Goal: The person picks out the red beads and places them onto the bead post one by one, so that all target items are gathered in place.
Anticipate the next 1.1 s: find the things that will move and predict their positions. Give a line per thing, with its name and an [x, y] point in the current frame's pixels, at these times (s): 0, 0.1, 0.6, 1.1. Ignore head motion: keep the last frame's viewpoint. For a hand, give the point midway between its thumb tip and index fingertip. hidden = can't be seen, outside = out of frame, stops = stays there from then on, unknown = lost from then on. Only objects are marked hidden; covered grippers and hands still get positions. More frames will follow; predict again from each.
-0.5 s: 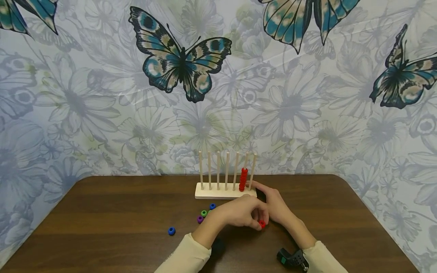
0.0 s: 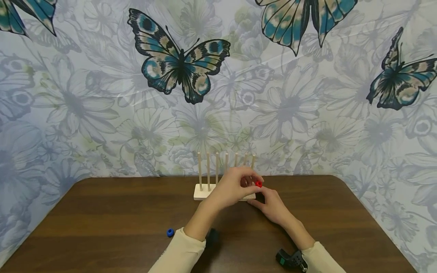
red bead: [258, 184] [258, 175] [246, 151] [246, 153]
left hand: [256, 186] [254, 176] [245, 151] [244, 151]

